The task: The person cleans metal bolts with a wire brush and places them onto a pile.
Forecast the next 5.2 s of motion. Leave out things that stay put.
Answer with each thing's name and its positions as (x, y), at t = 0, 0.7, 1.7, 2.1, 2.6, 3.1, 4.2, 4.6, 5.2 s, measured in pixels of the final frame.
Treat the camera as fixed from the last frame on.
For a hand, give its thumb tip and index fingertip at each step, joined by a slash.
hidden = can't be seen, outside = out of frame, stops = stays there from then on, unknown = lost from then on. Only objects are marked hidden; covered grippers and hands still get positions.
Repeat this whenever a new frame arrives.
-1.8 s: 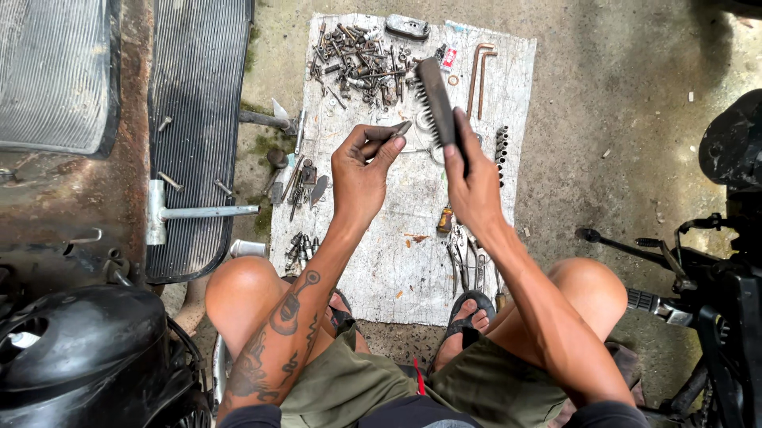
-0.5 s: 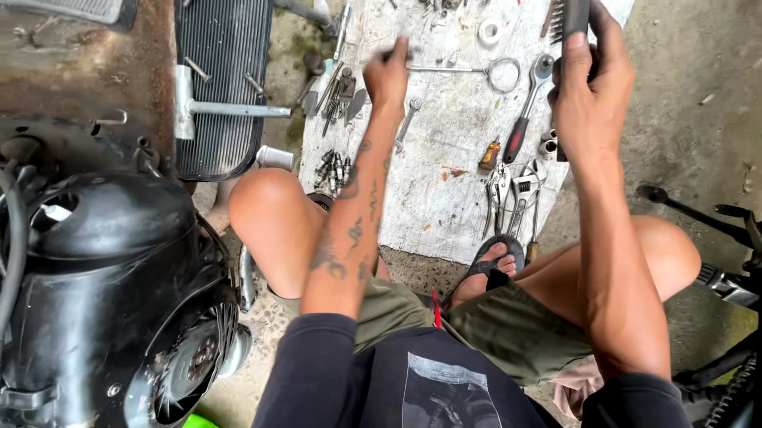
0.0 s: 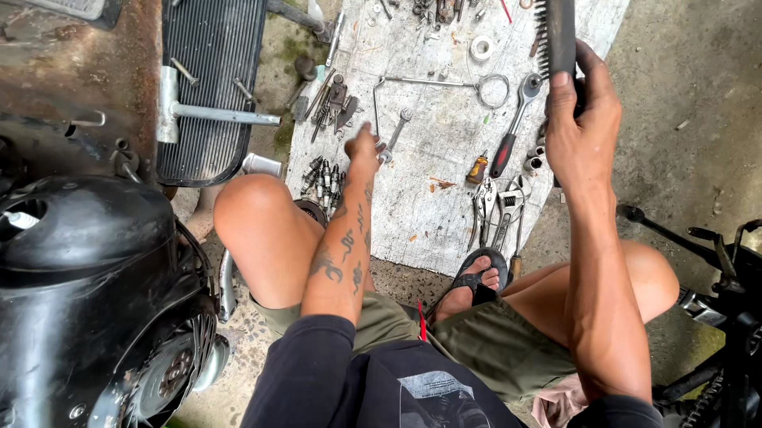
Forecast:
wire brush: (560, 53) (620, 32) (580, 29) (555, 18) (534, 35) (537, 38) (520, 18) (520, 15) (510, 16)
small metal nut: hidden hidden (430, 45) (511, 19) (476, 65) (487, 73) (477, 68) stops
left hand: (365, 122)/(370, 136) (400, 103)/(406, 101) (431, 46)/(429, 42) (513, 20)/(512, 9) (468, 64)/(474, 58) (485, 74)/(493, 62) (470, 66)/(472, 64) stops
right hand: (561, 74)/(569, 40) (625, 65)/(634, 31) (585, 61)/(594, 42) (539, 62)/(555, 32) (496, 84)/(519, 60) (496, 79)/(503, 64) (503, 89)/(569, 6) (487, 95)/(550, 16) (479, 91)/(543, 19)

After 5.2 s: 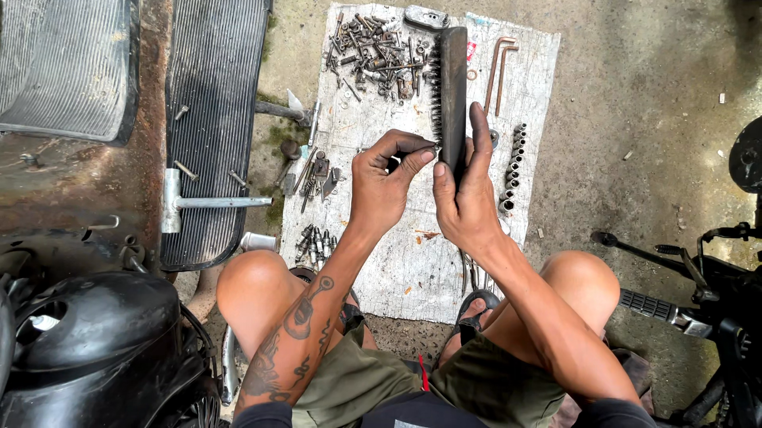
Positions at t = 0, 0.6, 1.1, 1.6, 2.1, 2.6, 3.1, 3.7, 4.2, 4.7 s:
wire brush: (451, 109) (442, 112) (433, 111) (482, 126) (478, 134) (474, 134) (475, 125) (467, 125) (459, 125) (455, 126)
small metal nut: (436, 147) (430, 144) (418, 139) (442, 148) (447, 150) (440, 146) (442, 148) (439, 148) stops
left hand: (431, 148)/(430, 145) (425, 142)/(425, 142) (417, 139)/(416, 140) (436, 151)/(438, 140) (442, 155)/(446, 138) (435, 150)/(440, 137) (435, 150)/(446, 138) (431, 149)/(440, 143) (429, 148)/(437, 144) (427, 147)/(429, 137)
right hand: (439, 164)/(476, 109) (438, 166)/(468, 111) (434, 169)/(465, 113) (454, 144)/(462, 137) (451, 151)/(449, 133) (450, 165)/(464, 137) (460, 169)/(497, 90) (449, 162)/(490, 95) (442, 165)/(482, 99) (442, 166)/(481, 102)

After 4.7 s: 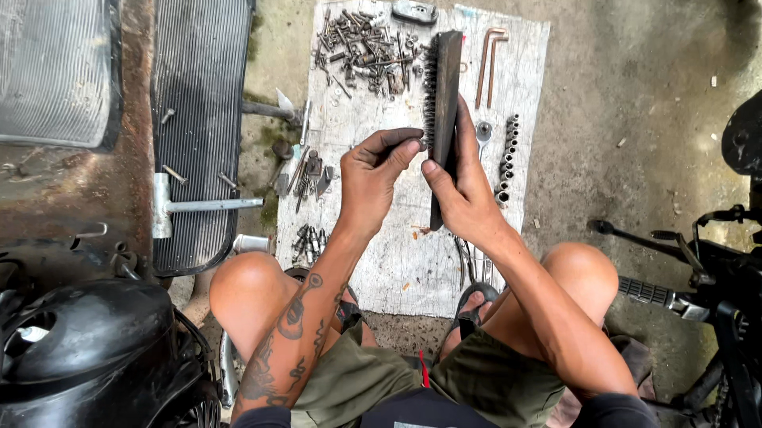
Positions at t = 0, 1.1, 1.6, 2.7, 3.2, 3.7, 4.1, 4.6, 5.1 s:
wire brush: (443, 119) (424, 127) (424, 125) (497, 136) (495, 156) (478, 200) (470, 194) (468, 185) (471, 153)
small metal nut: (423, 143) (406, 147) (407, 147) hidden hidden (390, 185) (386, 111) (390, 108) (394, 106)
left hand: (416, 141)/(418, 131) (404, 145)/(407, 146) (406, 147)/(408, 149) (331, 202)/(332, 201) (373, 218)/(375, 216) (397, 185)/(396, 184) (390, 112)/(389, 113) (394, 104)/(385, 96) (402, 130)/(395, 133)
right hand: (432, 160)/(467, 94) (413, 169)/(444, 107) (412, 170)/(446, 109) (487, 156)/(515, 108) (498, 176)/(513, 122) (488, 222)/(485, 190) (482, 213)/(475, 182) (483, 211)/(473, 176) (473, 169)/(482, 149)

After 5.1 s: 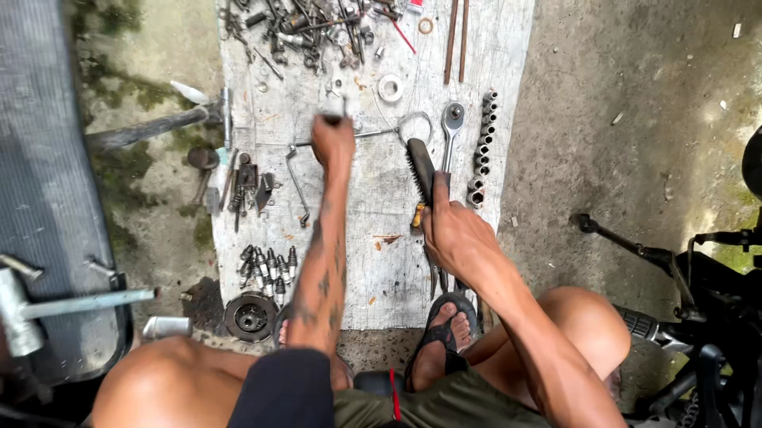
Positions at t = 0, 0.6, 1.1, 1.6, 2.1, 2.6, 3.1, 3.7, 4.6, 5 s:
wire brush: (427, 184) (412, 243) (406, 284) (395, 268) (423, 259) (355, 212) (385, 222) (409, 278) (546, 259) (366, 289)
long metal bolt: (344, 109) (371, 226) (365, 262) (377, 287) (386, 283) (348, 214) (344, 257) (355, 278) (338, 274) (356, 283)
left hand: (349, 119)/(342, 123) (358, 250)/(368, 226) (357, 288)/(355, 259) (382, 295)/(377, 279) (377, 298)/(375, 278) (350, 220)/(350, 219) (333, 261)/(334, 264) (337, 276)/(346, 278) (326, 288)/(329, 280) (342, 282)/(359, 267)
right hand: (430, 211)/(443, 174) (417, 275)/(422, 223) (411, 317)/(403, 262) (393, 301)/(404, 248) (405, 288)/(421, 239) (366, 251)/(362, 214) (385, 257)/(375, 226) (378, 290)/(372, 275) (508, 276)/(565, 267) (382, 319)/(382, 290)

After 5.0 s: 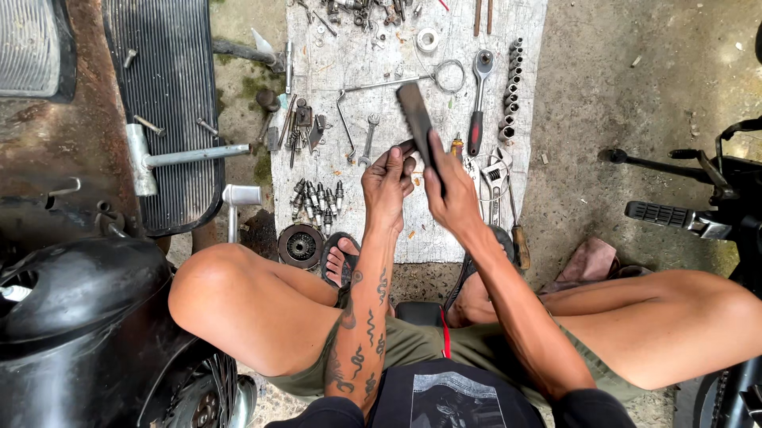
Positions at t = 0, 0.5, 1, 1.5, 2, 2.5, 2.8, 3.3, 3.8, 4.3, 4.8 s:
wire brush: (420, 133) (462, 117) (472, 119) (429, 110) (428, 97) (429, 102) (447, 119) (456, 126) (457, 124) (463, 132) (420, 135)
long metal bolt: (407, 152) (411, 145) (430, 147) (414, 134) (403, 134) (405, 137) (406, 134) (416, 145) (414, 145) (394, 141) (391, 140)
left hand: (396, 147)/(410, 141) (392, 150)/(409, 140) (419, 153)/(427, 144) (407, 149)/(405, 135) (393, 149)/(395, 140) (393, 146)/(398, 140) (392, 142)/(397, 132) (414, 150)/(419, 132) (412, 150)/(413, 130) (398, 148)/(406, 142) (386, 153)/(397, 139)
right hand: (432, 167)/(435, 129) (438, 140)/(465, 108) (440, 136)/(439, 136) (436, 144)/(441, 110) (424, 138)/(433, 102) (431, 136)/(445, 103) (441, 127)/(435, 126) (428, 136)/(434, 129) (429, 135)/(433, 128) (433, 144)/(439, 136) (427, 162)/(430, 124)

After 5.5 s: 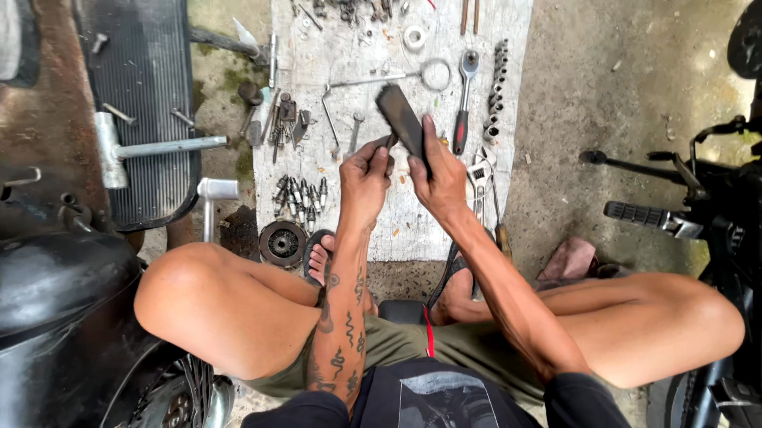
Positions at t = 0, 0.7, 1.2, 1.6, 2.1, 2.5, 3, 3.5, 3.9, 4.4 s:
wire brush: (406, 128) (413, 133) (438, 116) (436, 114) (415, 125) (428, 130) (444, 116) (465, 116) (458, 123) (439, 134)
long metal bolt: (391, 140) (381, 138) (403, 145) (404, 142) (388, 129) (384, 128) (403, 139) (414, 135) (403, 137) (377, 136)
left hand: (384, 151)/(395, 138) (374, 149)/(386, 135) (391, 150)/(408, 141) (393, 149)/(405, 140) (382, 138)/(396, 128) (376, 139)/(392, 130) (384, 142)/(408, 151) (409, 152)/(410, 128) (394, 144)/(398, 125) (386, 142)/(399, 133)
right hand: (418, 162)/(429, 123) (414, 165)/(425, 129) (413, 144)/(419, 127) (408, 142)/(411, 131) (423, 161)/(424, 124) (429, 162)/(433, 131) (412, 139)/(416, 124) (432, 125)/(433, 137) (423, 143)/(423, 142) (410, 155)/(411, 147)

